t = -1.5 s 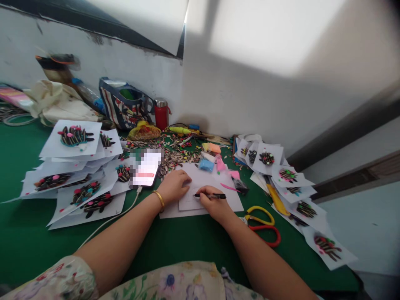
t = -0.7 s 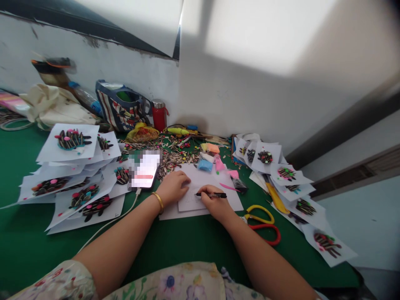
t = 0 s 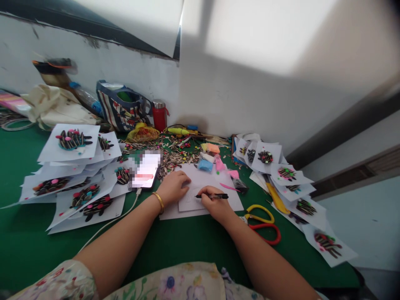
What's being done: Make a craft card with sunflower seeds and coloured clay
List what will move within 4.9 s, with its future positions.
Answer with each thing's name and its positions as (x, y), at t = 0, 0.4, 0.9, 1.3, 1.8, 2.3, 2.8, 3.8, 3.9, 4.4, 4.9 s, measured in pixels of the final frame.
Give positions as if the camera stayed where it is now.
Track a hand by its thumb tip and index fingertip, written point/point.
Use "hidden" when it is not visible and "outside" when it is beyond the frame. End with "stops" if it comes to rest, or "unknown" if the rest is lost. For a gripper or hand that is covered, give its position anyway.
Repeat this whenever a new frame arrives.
right hand: (203, 196)/(198, 197) (204, 195)/(199, 197) (204, 196)/(199, 197) (206, 196)/(200, 198) (205, 195)/(200, 196) (205, 194)/(199, 195) (205, 193)/(199, 194) (204, 191)/(199, 190) stops

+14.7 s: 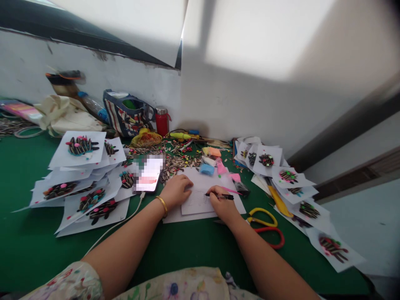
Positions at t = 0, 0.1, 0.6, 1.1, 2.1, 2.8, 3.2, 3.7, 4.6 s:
right hand: (213, 194)/(208, 194) (213, 194)/(208, 194) (212, 193)/(207, 193) (214, 193)/(209, 194) (215, 195)/(210, 197) (214, 196)/(210, 199) (219, 192)/(213, 186) (223, 194)/(213, 188) (213, 169)/(211, 165)

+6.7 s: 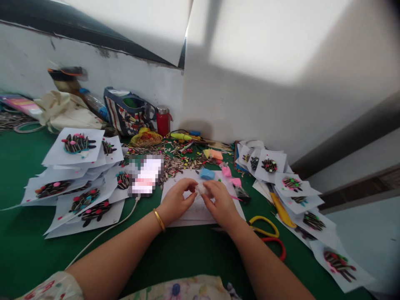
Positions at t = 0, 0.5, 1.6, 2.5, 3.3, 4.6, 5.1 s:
small packet of white clay: (200, 188) (200, 189) (200, 194) (204, 190) (204, 191) (203, 198) (202, 197)
left hand: (194, 192)/(197, 186) (196, 191)/(194, 189) (199, 195)/(196, 197) (195, 187)/(195, 187) (193, 186)/(195, 185) (201, 194)/(199, 196) (200, 193)/(200, 195)
right hand: (204, 195)/(201, 184) (204, 196)/(201, 184) (203, 195)/(201, 193) (208, 189)/(206, 188) (209, 189)/(206, 188) (199, 200)/(197, 193) (199, 199)/(197, 190)

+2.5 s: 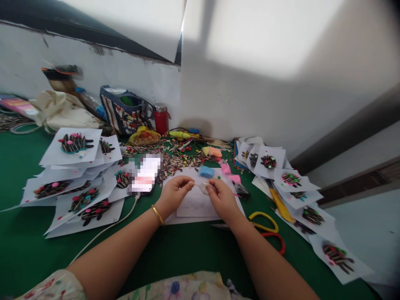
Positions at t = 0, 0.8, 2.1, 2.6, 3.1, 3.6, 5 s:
left hand: (194, 184)/(194, 184) (192, 183)/(194, 183) (200, 192)/(199, 193) (200, 191)/(199, 192) (203, 195)/(202, 197) (201, 192)/(199, 197) (198, 187)/(202, 194)
right hand: (208, 186)/(205, 185) (208, 186)/(205, 185) (198, 197)/(196, 190) (199, 196)/(196, 187) (199, 197)/(197, 192) (199, 197)/(198, 192) (201, 194)/(199, 190)

